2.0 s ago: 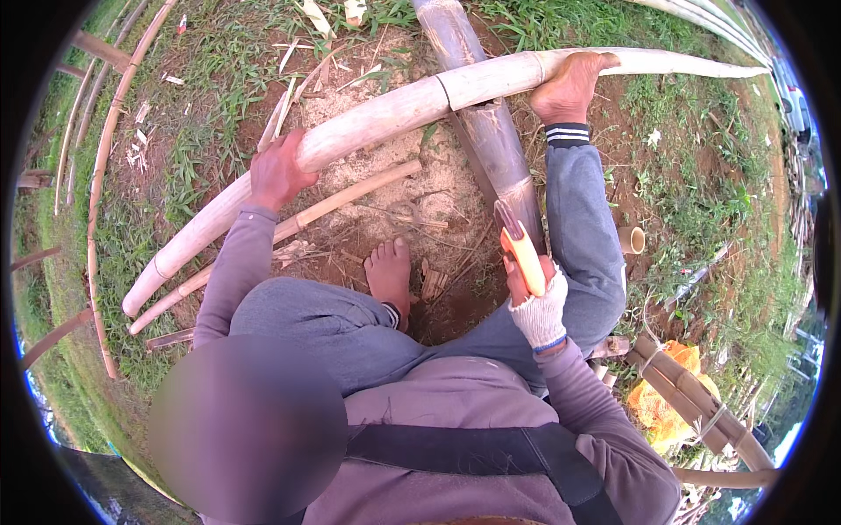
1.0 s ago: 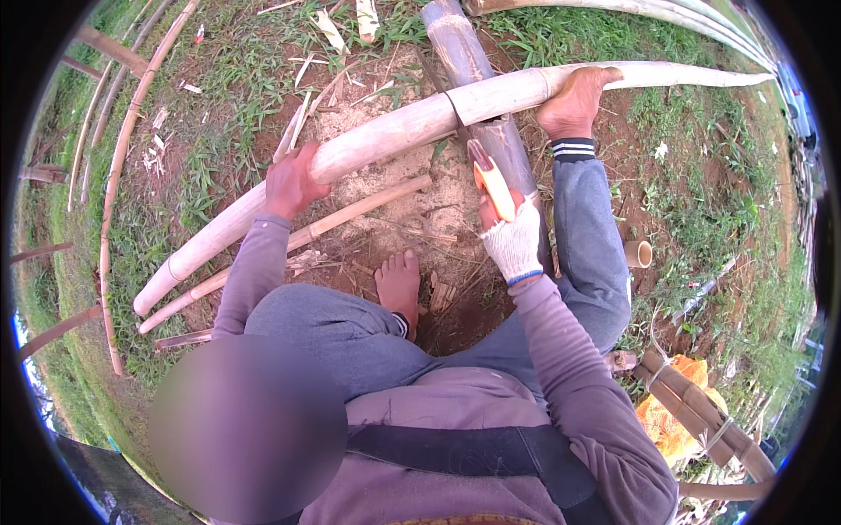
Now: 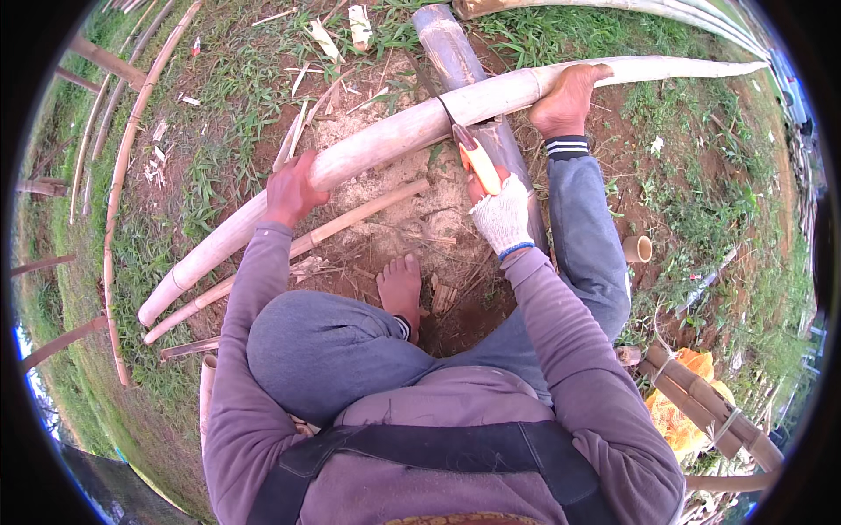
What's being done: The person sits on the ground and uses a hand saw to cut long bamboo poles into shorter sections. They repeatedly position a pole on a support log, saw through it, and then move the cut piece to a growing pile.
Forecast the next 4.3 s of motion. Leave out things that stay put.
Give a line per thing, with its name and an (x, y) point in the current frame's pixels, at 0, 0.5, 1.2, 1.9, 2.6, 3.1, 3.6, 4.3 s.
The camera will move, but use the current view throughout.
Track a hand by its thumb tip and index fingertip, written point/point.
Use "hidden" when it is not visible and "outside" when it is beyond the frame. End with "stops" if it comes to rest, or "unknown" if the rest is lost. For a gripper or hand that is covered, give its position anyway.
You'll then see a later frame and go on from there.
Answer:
hand saw with orange handle: (464, 139) (459, 142) (452, 323) (452, 323) (452, 323) (452, 323) (452, 323) (461, 208)
short thick bamboo section: (294, 181) (292, 187) (275, 280) (222, 311) (229, 461) (257, 491) (255, 501) hidden
left hand: (325, 194)/(315, 153) (319, 199)/(309, 159) (351, 274)/(324, 231) (208, 297)/(219, 284) (221, 502)/(233, 499) (233, 458)/(223, 463) (250, 446)/(229, 436) (278, 240)/(265, 214)
right hand: (475, 183)/(486, 187) (467, 185)/(479, 185) (485, 199)/(473, 199) (489, 134)/(463, 109) (219, 465)/(194, 431) (292, 283)/(274, 234) (496, 245)/(503, 232) (445, 284)/(448, 268)

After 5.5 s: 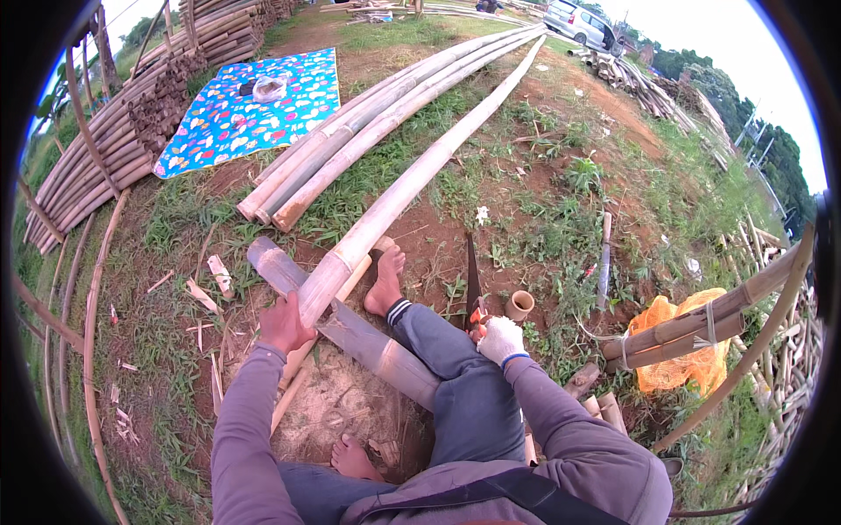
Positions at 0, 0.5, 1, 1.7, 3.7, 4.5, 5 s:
long thick bamboo pole: (407, 186) (348, 254) (330, 293) (313, 307) (220, 426) stops
thin bamboo measuring stick: (292, 390) (292, 390) (292, 390) (292, 390) (292, 390) (252, 483) (235, 519)
left hand: (314, 333)/(292, 299) (226, 456)/(198, 424) (221, 492)/(206, 493) (174, 489)/(185, 485) unknown
right hand: (471, 335)/(488, 330) (415, 267)/(415, 275) (282, 339)/(270, 346) (446, 398)/(449, 377) (337, 289)/(341, 236) (362, 418)/(367, 408) (305, 438)/(292, 420)

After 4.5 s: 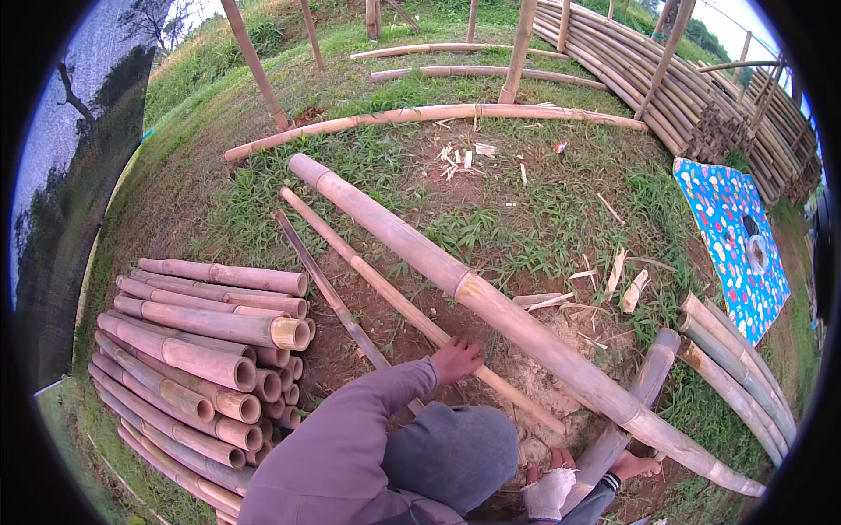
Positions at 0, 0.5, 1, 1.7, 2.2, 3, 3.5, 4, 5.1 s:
hand saw with orange handle: outside outside outside outside outside outside outside outside (626, 440)
long thick bamboo pole: (539, 341) (539, 341) (539, 341) (539, 341) (642, 413) (631, 413) (637, 417) (633, 416) (625, 407)
thin bamboo measuring stick: (414, 315) (373, 299) (413, 282) (484, 295) (504, 317) (544, 341) (524, 322) (504, 311) (502, 311)
left hand: (466, 367)/(481, 358) (446, 369)/(464, 360) (473, 345)/(495, 338) (537, 357)/(550, 344) (549, 357)/(554, 343) (559, 354)/(569, 344) (577, 371)/(587, 360) (574, 368)/(581, 357) (577, 373)/(585, 363)
right hand: (531, 473)/(540, 476) (518, 427)/(535, 411) (550, 411)/(557, 413) (577, 396)/(584, 396) outside outside outside outside (574, 479)/(594, 470)

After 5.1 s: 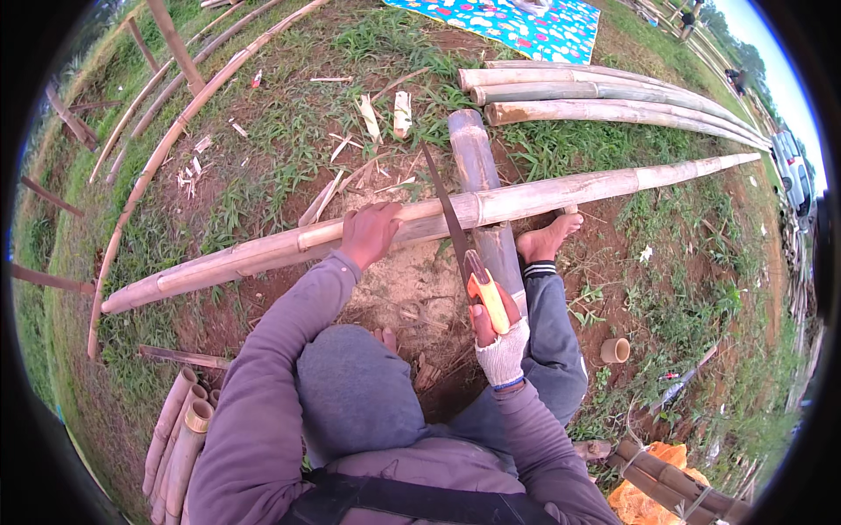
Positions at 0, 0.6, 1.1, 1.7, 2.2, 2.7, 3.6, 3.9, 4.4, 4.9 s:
hand saw with orange handle: (463, 247) (467, 273) (445, 225) (494, 278) (495, 264) (517, 272) (451, 247) (446, 243) (460, 281) (466, 305)
long thick bamboo pole: (460, 211) (458, 211) (446, 212) (485, 210) (487, 203) (494, 199) (440, 213) (436, 216) stops
thin bamboo measuring stick: (282, 244) (283, 245) (290, 309) stops
left hand: (395, 224)/(396, 209) (394, 224)/(396, 208) (373, 265)/(376, 249) (317, 261)/(316, 213) (313, 250)/(314, 209) (302, 248)/(303, 216) (318, 263)/(314, 224) (323, 264)/(319, 226) stops
right hand: (476, 314)/(491, 289) (483, 341)/(495, 315) (459, 277)/(471, 254) (447, 272)/(459, 253) (449, 266)/(467, 250) (442, 237)/(451, 224) (481, 312)/(481, 287) (471, 306)/(480, 285) (483, 356)/(482, 335) (482, 381)/(491, 349)

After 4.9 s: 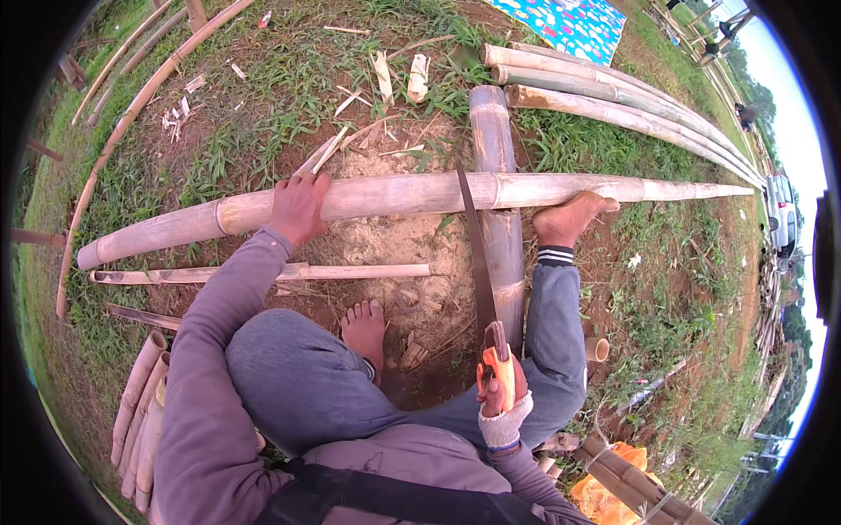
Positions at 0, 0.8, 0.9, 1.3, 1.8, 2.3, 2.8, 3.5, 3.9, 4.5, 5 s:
hand saw with orange handle: (485, 295) (472, 193) (479, 192) (489, 208) (469, 186) (476, 252) (484, 311) (471, 185) (488, 290) (476, 275) (480, 297)
long thick bamboo pole: (453, 192) (459, 191) (468, 192) (508, 189) (514, 188) (504, 188) (499, 188) (469, 188) (457, 194) (442, 191) (447, 188)
right hand: (488, 375)/(497, 341) (477, 245)/(490, 223) (479, 259)/(491, 235) (488, 274)/(500, 277) (466, 231)/(475, 236) (473, 301)/(482, 295) (486, 363)/(487, 349) (482, 262)/(490, 266) (490, 362)/(497, 338) (501, 351)/(500, 327) (497, 373)/(491, 348)

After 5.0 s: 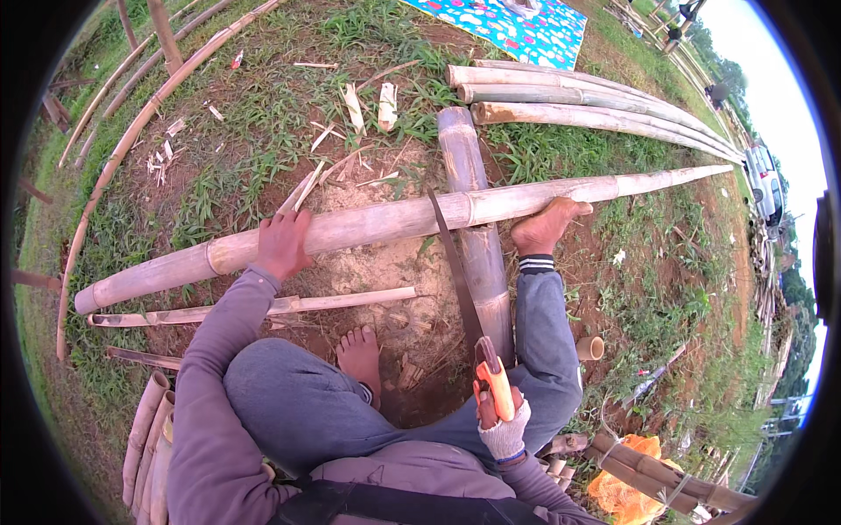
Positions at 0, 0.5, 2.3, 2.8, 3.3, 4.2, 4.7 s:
hand saw with orange handle: (470, 315) (472, 286) (484, 320) (470, 269) (458, 218) (471, 311) (484, 317)
left hand: (307, 259)/(306, 217) (311, 254)/(314, 209) (315, 255)/(317, 213) (313, 257)/(315, 213) (315, 249)/(320, 205) (313, 255)/(316, 212) (307, 262)/(307, 220)
right hand: (493, 386)/(486, 363) (480, 357)/(486, 336) (504, 368)/(495, 352) (478, 339)/(488, 318) (470, 286)/(478, 276) (482, 369)/(488, 349) (487, 377)/(490, 354)

